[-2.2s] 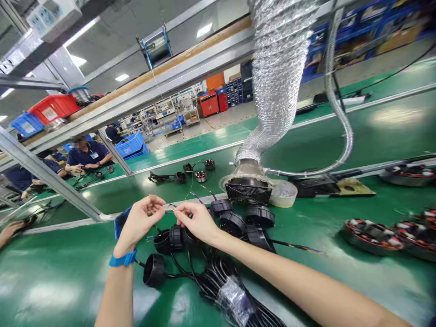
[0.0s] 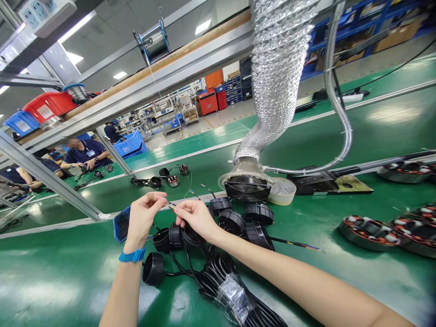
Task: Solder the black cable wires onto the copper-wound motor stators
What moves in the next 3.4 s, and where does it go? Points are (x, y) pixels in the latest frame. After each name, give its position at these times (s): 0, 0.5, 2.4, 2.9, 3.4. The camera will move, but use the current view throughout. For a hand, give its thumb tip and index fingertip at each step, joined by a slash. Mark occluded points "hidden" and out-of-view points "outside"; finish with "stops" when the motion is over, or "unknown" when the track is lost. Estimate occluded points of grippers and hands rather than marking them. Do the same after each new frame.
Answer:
bundle of black cables with round motor housings: (217, 267) (217, 268) hidden hidden (225, 247)

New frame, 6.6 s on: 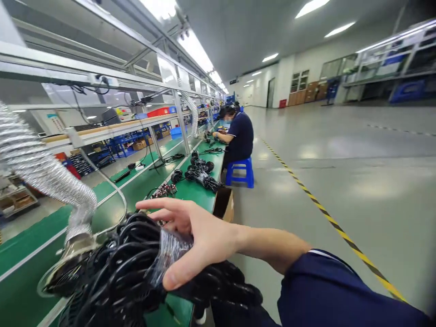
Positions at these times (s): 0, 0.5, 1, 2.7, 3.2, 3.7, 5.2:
bundle of black cables with round motor housings: (153, 268) (267, 175) (286, 171) (202, 166) (177, 171) stops
bundle of black cables with round motor housings: (198, 174) (198, 174) (202, 172) (176, 123) (132, 174) outside outside
right hand: (179, 312)/(136, 206) (268, 182)/(261, 150) (294, 181)/(295, 159) (201, 173)/(198, 171) (199, 178)/(197, 180) (175, 195)/(171, 199) outside

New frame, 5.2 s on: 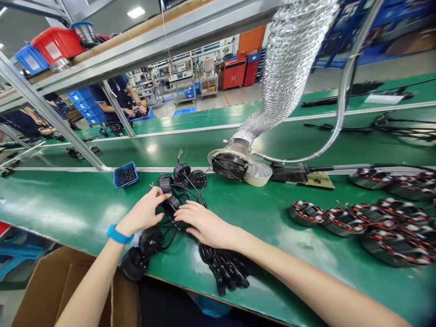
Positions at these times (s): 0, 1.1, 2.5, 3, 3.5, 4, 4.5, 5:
left hand: (163, 210)/(171, 195) (153, 208)/(153, 203) unknown
right hand: (188, 230)/(175, 223) (190, 228)/(174, 230) (186, 179)/(181, 169) (188, 179)/(182, 172) (188, 179)/(182, 173) (170, 201)/(166, 191) (179, 191)/(177, 185) (189, 176)/(192, 172)

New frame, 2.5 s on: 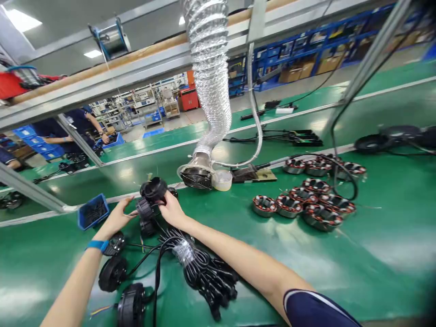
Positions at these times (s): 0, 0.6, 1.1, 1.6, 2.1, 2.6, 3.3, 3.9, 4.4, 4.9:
right hand: (160, 201)/(154, 192) (163, 200)/(156, 195) (162, 200)/(155, 195) (147, 229)/(141, 219) (155, 216)/(152, 209) (163, 197)/(166, 193) (168, 192)/(171, 179) (170, 191)/(173, 176) (169, 192)/(169, 179) (149, 202)/(144, 190)

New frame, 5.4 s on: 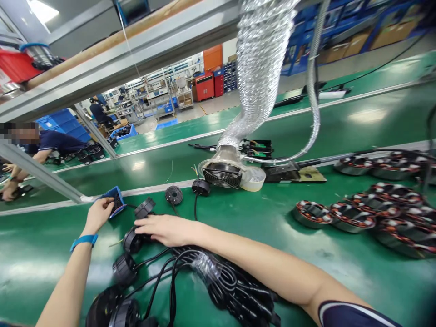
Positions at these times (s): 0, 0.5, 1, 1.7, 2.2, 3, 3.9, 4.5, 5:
bundle of black cables with round motor housings: (191, 265) (192, 251) (183, 251) (174, 251) (172, 235) stops
right hand: (151, 238)/(134, 235) (138, 248)/(130, 254) unknown

